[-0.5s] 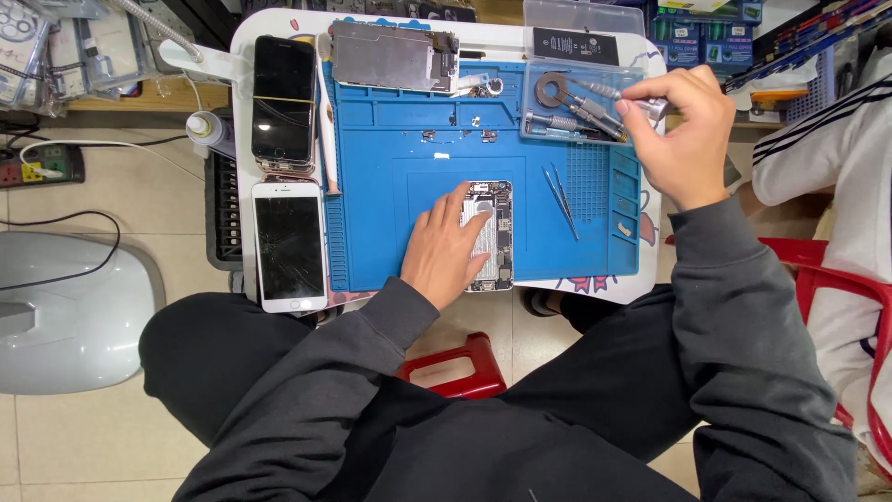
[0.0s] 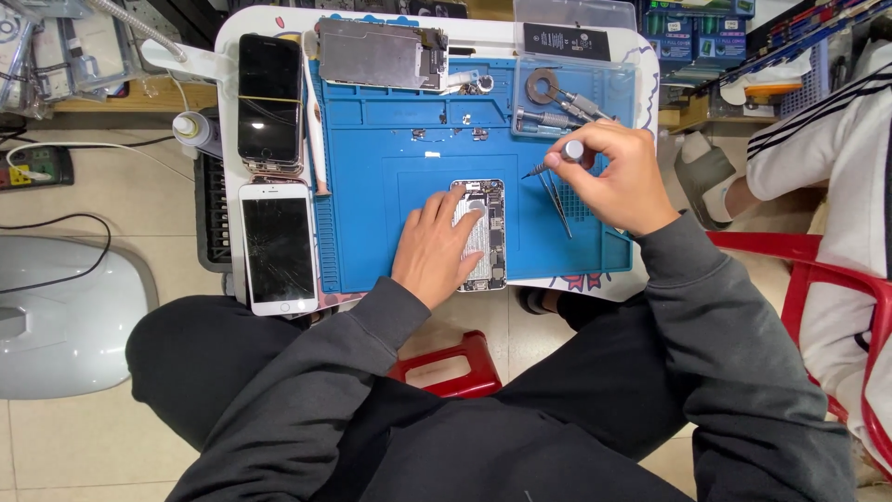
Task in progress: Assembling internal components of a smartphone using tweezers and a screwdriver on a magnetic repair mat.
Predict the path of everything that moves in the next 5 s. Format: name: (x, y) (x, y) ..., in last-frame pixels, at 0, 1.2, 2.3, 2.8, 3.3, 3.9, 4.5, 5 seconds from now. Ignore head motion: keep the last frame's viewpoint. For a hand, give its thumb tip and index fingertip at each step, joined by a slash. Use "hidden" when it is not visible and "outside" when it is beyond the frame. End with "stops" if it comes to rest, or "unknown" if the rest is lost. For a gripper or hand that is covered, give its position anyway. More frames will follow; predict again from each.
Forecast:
silver precision screwdriver: (557, 160) (516, 173) (515, 173) (511, 173) (507, 175) (510, 180) stops
right hand: (554, 152)/(551, 154) (504, 177)/(501, 174) (503, 172)/(506, 165) (503, 174)/(501, 164) (500, 182)/(497, 168) (507, 174)/(503, 165) (516, 174)/(508, 167) (509, 171)/(496, 161)

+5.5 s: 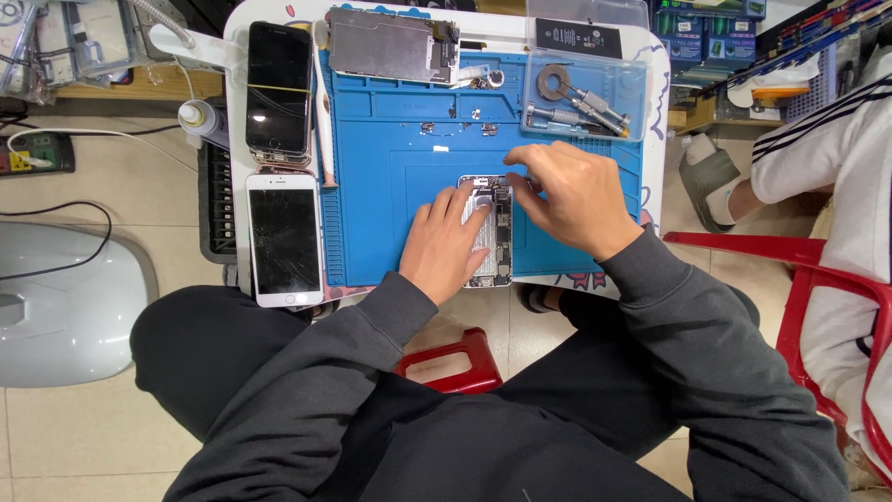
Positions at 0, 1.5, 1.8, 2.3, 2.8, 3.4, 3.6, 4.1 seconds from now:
silver precision screwdriver: (530, 179) (571, 165) (564, 170) (559, 170) (654, 81) (607, 83) (605, 90) (607, 95)
metal tweezers: hidden (574, 201) (574, 201) (574, 201) (574, 201) (574, 201) (574, 201) (569, 182)
left hand: (482, 249)/(483, 212) (481, 206)/(477, 196) (484, 210)/(482, 202) (482, 206)/(482, 204) (483, 208)/(488, 200) (491, 213)/(489, 207) (489, 213)/(488, 207) (482, 205)/(490, 203)
right hand: (518, 172)/(509, 164) (555, 166)/(570, 130) (546, 168)/(558, 141) (542, 170)/(555, 146) (652, 78)/(655, 76) (617, 90)/(616, 78) (610, 96)/(612, 94) (555, 191)/(566, 185)

